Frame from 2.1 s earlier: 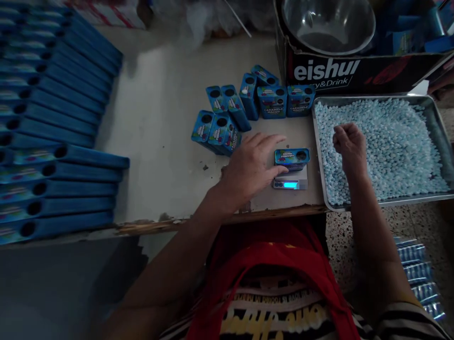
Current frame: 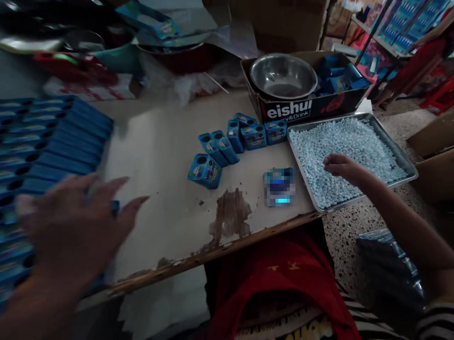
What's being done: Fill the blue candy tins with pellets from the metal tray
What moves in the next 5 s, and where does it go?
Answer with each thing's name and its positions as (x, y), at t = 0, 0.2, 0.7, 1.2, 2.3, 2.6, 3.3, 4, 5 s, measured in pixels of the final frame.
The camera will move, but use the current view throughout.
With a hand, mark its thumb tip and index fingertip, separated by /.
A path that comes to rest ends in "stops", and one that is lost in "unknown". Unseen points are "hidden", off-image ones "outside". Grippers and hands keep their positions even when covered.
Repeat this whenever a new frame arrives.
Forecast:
blue candy tin: (279, 179) (279, 179) (279, 179) (279, 179) (279, 179) (279, 179) (282, 176) (290, 156) (60, 159)
left hand: (147, 200)/(144, 180) (213, 204)/(217, 196) (217, 201)/(223, 197) (258, 194)/(256, 180) (251, 190)/(254, 180) (252, 190)/(255, 180) (280, 189)/(279, 163) (287, 169)/(303, 166) (77, 147)/(52, 138)
right hand: (318, 167)/(323, 166) (331, 167)/(330, 166) (323, 163)/(326, 163) (311, 165)/(317, 165) (289, 173)/(283, 173) (292, 151)/(294, 150) (310, 157)/(311, 158) (317, 153)/(311, 157) (212, 163)/(210, 163)

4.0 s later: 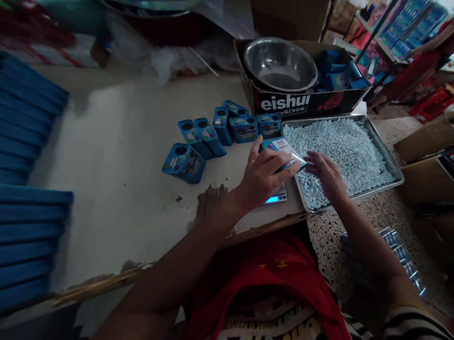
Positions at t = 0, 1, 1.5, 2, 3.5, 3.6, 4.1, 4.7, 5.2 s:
blue candy tin: (284, 155) (19, 137) hidden hidden (39, 178) stops
blue candy tin: (184, 162) (188, 163) (263, 170) (268, 174) (268, 174) (268, 174) (268, 174) (268, 174) (273, 169)
left hand: (280, 168)/(296, 166) (8, 122)/outside unknown
right hand: (312, 153)/(306, 157) (196, 156)/(193, 155) (268, 167)/(271, 170) (315, 186)/(307, 172) (283, 162)/(277, 170) (280, 163)/(274, 170) (313, 171)/(306, 164) (311, 177)/(308, 170) (301, 162)/(301, 166)

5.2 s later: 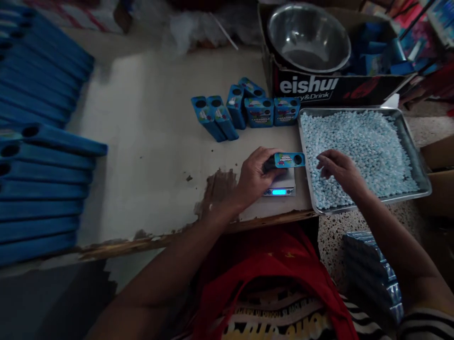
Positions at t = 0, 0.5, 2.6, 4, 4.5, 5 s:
blue candy tin: (285, 161) (299, 163) (23, 109) hidden (66, 131) (66, 131)
blue candy tin: (222, 117) (222, 117) (228, 125) (278, 165) stops
left hand: (282, 167)/(285, 154) (289, 165)/(301, 157) (65, 109)/(52, 99) unknown
right hand: (317, 158)/(316, 162) (311, 162)/(310, 159) (237, 125)/(236, 123) (334, 153)/(337, 152) (339, 166)/(345, 166) (327, 164)/(332, 162)

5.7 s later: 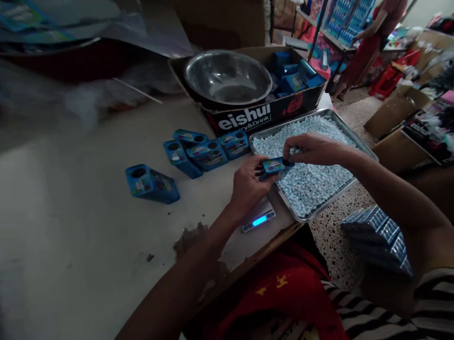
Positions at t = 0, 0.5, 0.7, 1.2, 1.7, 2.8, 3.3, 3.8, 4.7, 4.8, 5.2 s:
blue candy tin: (273, 167) (285, 166) (287, 166) (272, 173) (245, 203) (243, 205) (261, 185) (262, 173) (249, 177) (237, 180) outside
left hand: (280, 175)/(273, 161) (291, 174)/(284, 160) (292, 174)/(285, 161) (277, 181)/(266, 170) (251, 209)/(242, 198) (179, 239)/(150, 224) (256, 189)/(263, 179) (263, 184)/(276, 175) (254, 181)/(248, 170) (245, 184)/(230, 174) outside
right hand: (291, 161)/(287, 161) (302, 163)/(293, 163) (302, 164)/(291, 159) (319, 154)/(323, 150) (288, 172)/(291, 171) (259, 189)/(262, 184) (282, 166)/(281, 166) (282, 172)/(282, 169) (273, 172)/(268, 171) (287, 169)/(284, 165) unknown

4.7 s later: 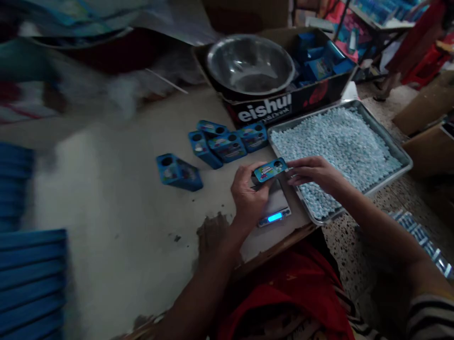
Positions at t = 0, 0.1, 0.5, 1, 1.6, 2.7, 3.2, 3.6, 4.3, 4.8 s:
blue candy tin: (269, 173) (257, 174) outside (26, 215) (22, 217) stops
blue candy tin: (179, 172) (179, 172) (179, 172) (179, 172) (189, 180) (271, 186) (271, 186) (281, 178) (308, 169) (266, 190)
left hand: (274, 177)/(269, 166) (265, 181)/(252, 169) outside outside (132, 277)/(148, 262) (213, 227)/(221, 218) (244, 211)/(238, 191) (287, 187)/(279, 175) (313, 177)/(307, 162) (272, 195)/(262, 185)
right hand: (294, 170)/(288, 168) (309, 167)/(306, 163) unknown

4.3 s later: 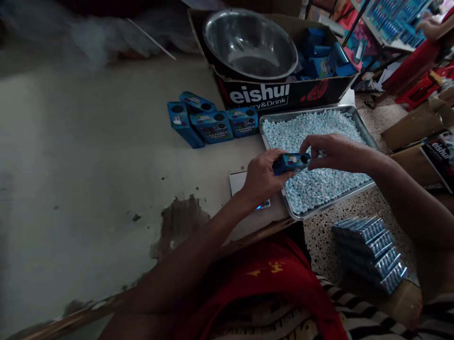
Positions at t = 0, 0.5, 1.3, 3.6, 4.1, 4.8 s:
blue candy tin: (292, 162) (243, 177) (237, 188) outside outside outside
blue candy tin: (184, 125) (184, 125) (184, 125) (184, 125) (184, 121) (244, 185)
left hand: (295, 172)/(292, 157) (249, 185)/(240, 173) (206, 184)/(197, 177) outside (209, 140)/(184, 108) (255, 196)/(249, 173)
right hand: (306, 168)/(300, 157) (321, 157)/(327, 158) (283, 161)/(284, 156) (276, 133)/(279, 142) (280, 132)/(283, 139) (287, 131)/(290, 131)

